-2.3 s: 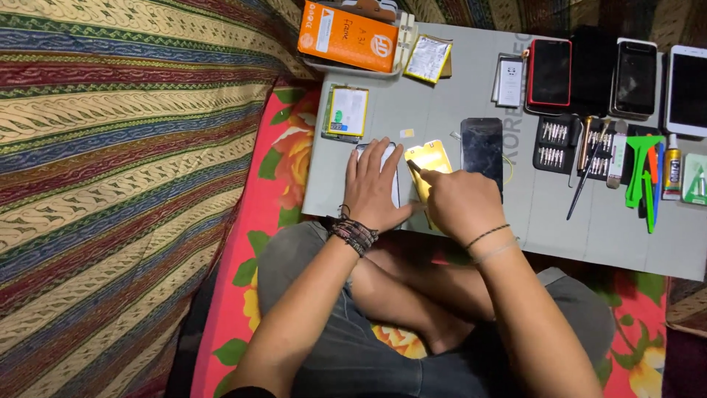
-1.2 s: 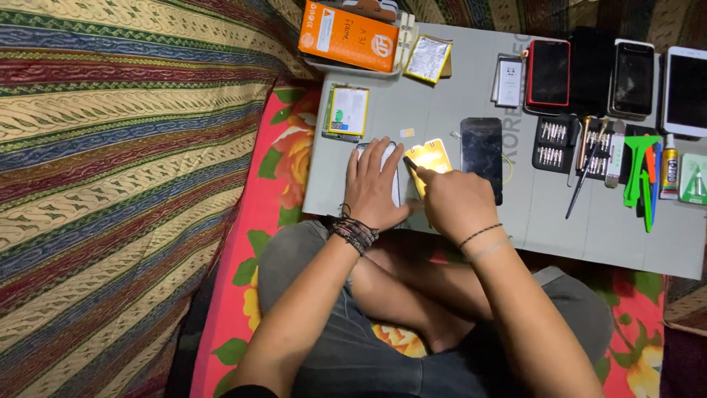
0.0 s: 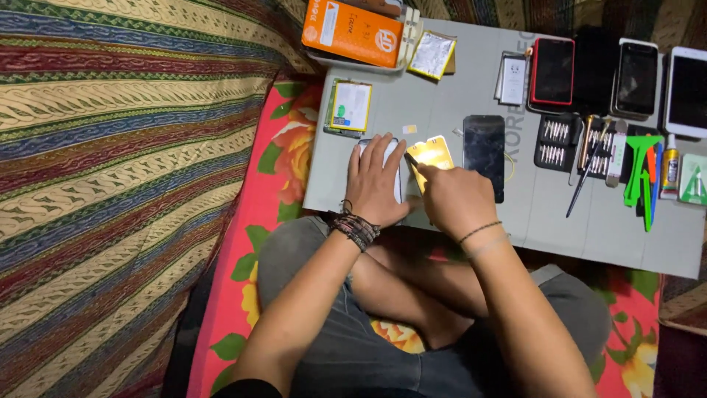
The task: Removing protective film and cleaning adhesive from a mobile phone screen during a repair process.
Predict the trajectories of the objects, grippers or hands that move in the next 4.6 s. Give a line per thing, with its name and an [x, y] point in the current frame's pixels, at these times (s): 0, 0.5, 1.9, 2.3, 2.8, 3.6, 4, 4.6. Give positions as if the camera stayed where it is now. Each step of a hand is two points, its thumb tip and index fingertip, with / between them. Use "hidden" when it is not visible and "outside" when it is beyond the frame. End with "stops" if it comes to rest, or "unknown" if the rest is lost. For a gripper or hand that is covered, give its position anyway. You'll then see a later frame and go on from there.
left hand: [408, 202]/[403, 140] [419, 199]/[402, 140] [421, 200]/[403, 141] [423, 202]/[402, 140] stops
right hand: [432, 188]/[423, 169] [437, 192]/[429, 172] [442, 192]/[431, 172] [443, 192]/[432, 174] [441, 185]/[438, 179] stops

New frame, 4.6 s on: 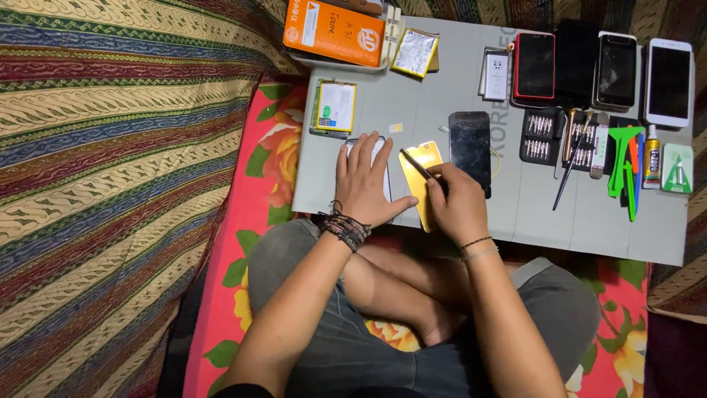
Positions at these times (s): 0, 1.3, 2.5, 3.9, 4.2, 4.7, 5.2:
black tweezers: [421, 169] [426, 161] [430, 163] [413, 177] [422, 163] [432, 160] [492, 209]
left hand: [417, 200]/[389, 141] [416, 200]/[391, 141] [365, 149]/[350, 130] [412, 195]/[397, 150] [415, 196]/[396, 149] [415, 191]/[397, 158] [403, 182]/[398, 157]
right hand: [431, 183]/[429, 174] [439, 179]/[434, 170] [443, 178]/[438, 174] [425, 195]/[416, 180] [437, 181]/[431, 167] [443, 179]/[437, 166] [465, 214]/[474, 211]

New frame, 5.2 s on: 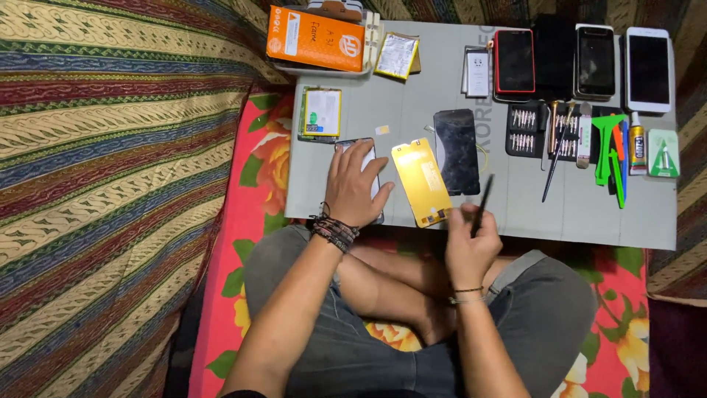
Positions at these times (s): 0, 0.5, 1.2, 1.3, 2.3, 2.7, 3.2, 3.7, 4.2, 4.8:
gold-backed phone screen panel: [421, 182] [438, 192] [441, 208] [439, 209] [427, 224] [426, 232] [427, 234] [425, 234] [434, 239] [416, 266]
black tweezers: [482, 206] [475, 220] [466, 231] [465, 232] [453, 241] [450, 246] [453, 246] [456, 246] [456, 244] [441, 253]
left hand: [392, 184]/[385, 160] [395, 194]/[391, 177] [415, 235]/[413, 225] [423, 241]/[413, 233] [390, 240]/[398, 252] [405, 254]/[400, 263] [398, 246]/[401, 267] [391, 246]/[388, 258] [414, 261]/[407, 268] [402, 253]/[394, 260]
right hand: [455, 212]/[464, 208] [438, 225]/[455, 227] [442, 246]/[443, 246] [440, 247]/[441, 247] [431, 263]/[431, 258] [428, 267]/[430, 264] [432, 271]/[430, 266] [435, 271]/[433, 265] [442, 263]/[435, 259] [425, 267]/[428, 272]

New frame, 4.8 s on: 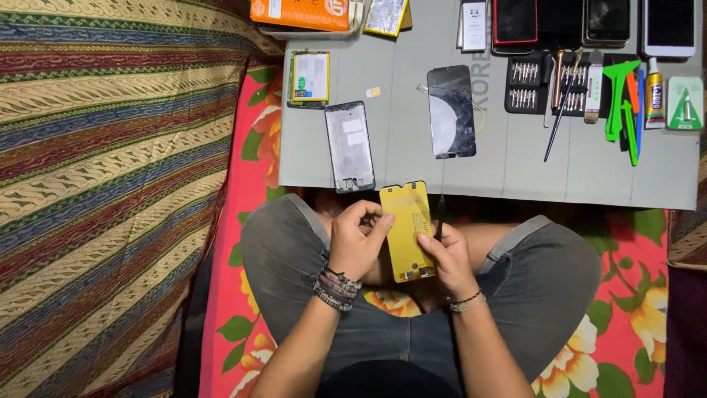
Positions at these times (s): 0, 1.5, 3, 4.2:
gold-backed phone screen panel: [409, 231] [411, 242] [410, 243] [395, 257]
left hand: [392, 216]/[385, 224] [385, 209]/[388, 221] [360, 198]/[366, 221] [403, 226]/[402, 228]
right hand: [423, 235]/[427, 240] [421, 233]/[420, 242] [419, 234]/[417, 243] [422, 220]/[419, 235]

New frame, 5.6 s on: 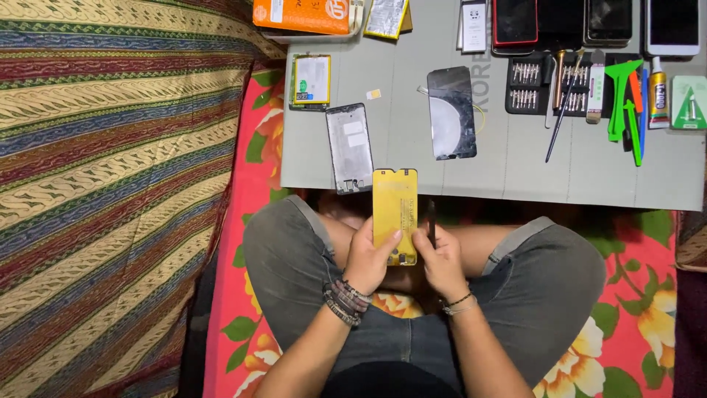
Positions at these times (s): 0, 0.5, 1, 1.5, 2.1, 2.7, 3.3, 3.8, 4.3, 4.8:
gold-backed phone screen panel: [394, 217] [385, 209] [400, 218] [401, 214] [389, 211] [384, 210] [371, 203] [377, 214] [375, 212] [382, 218]
black tweezers: [432, 224] [439, 219] [429, 225] [429, 220] [434, 215] [430, 218] [444, 217] [450, 217] [426, 231] [423, 232]
left hand: [400, 234]/[396, 219] [389, 227]/[387, 211] [400, 236]/[399, 217] [400, 231]/[399, 216] [391, 226]/[389, 209] [384, 221]/[391, 217] [375, 216]/[384, 210] [393, 229]/[397, 227] [394, 228]/[401, 221] [404, 229]/[407, 249]
right hand: [413, 232]/[415, 245] [415, 234]/[414, 235] [410, 246]/[413, 244] [411, 239]/[414, 239] [416, 237]/[413, 238] [419, 225]/[413, 242] [421, 230]/[411, 241] [429, 221]/[424, 244] [402, 249]/[411, 247] [401, 248]/[405, 251]

